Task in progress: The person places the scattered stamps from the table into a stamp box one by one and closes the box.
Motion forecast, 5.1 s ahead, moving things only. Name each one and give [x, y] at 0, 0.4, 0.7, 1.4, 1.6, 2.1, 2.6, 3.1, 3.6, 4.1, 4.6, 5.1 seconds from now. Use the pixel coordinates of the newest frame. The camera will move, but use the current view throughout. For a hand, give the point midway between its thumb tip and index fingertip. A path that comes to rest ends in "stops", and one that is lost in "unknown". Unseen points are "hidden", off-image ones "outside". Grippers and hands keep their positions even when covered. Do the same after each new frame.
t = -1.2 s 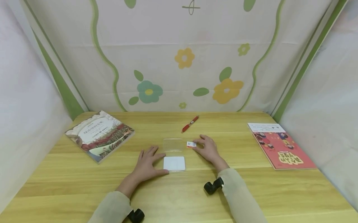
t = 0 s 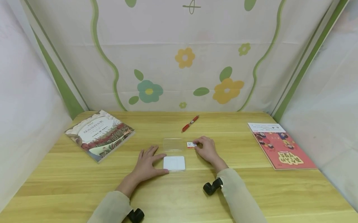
white stamp with red stripe: [192, 146] [192, 145] [192, 145] [193, 146] [193, 146] [193, 145] [193, 144] [192, 140] [179, 147] [171, 160] [169, 163] [169, 163]
right hand: [194, 146] [193, 145] [192, 146] [192, 147] [192, 147] [193, 146] [193, 144] [193, 138] [180, 146] [171, 159] [170, 161] [170, 162]

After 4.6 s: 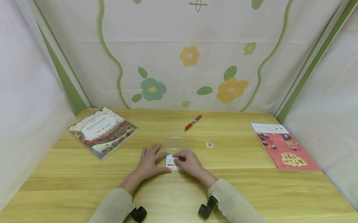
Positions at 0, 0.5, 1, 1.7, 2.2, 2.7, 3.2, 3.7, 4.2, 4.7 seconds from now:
right hand: [173, 160] [173, 161] [173, 161] [179, 153] [209, 141] [211, 145] [211, 146] [210, 145] [210, 145] [209, 142]

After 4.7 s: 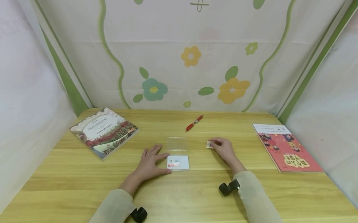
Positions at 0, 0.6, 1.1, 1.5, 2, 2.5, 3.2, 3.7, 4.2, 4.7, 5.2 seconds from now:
small beige stamp: [210, 144] [188, 156] [185, 161] stops
clear plastic box lid: [177, 144] [177, 144] [177, 144] [177, 144] [177, 144] [177, 144] [177, 144] [177, 144] [177, 143] [177, 144] [177, 154]
right hand: [210, 143] [187, 155] [183, 160] [183, 161] [183, 161] [183, 161] [190, 142] [186, 143] [184, 144] [185, 145] [185, 155]

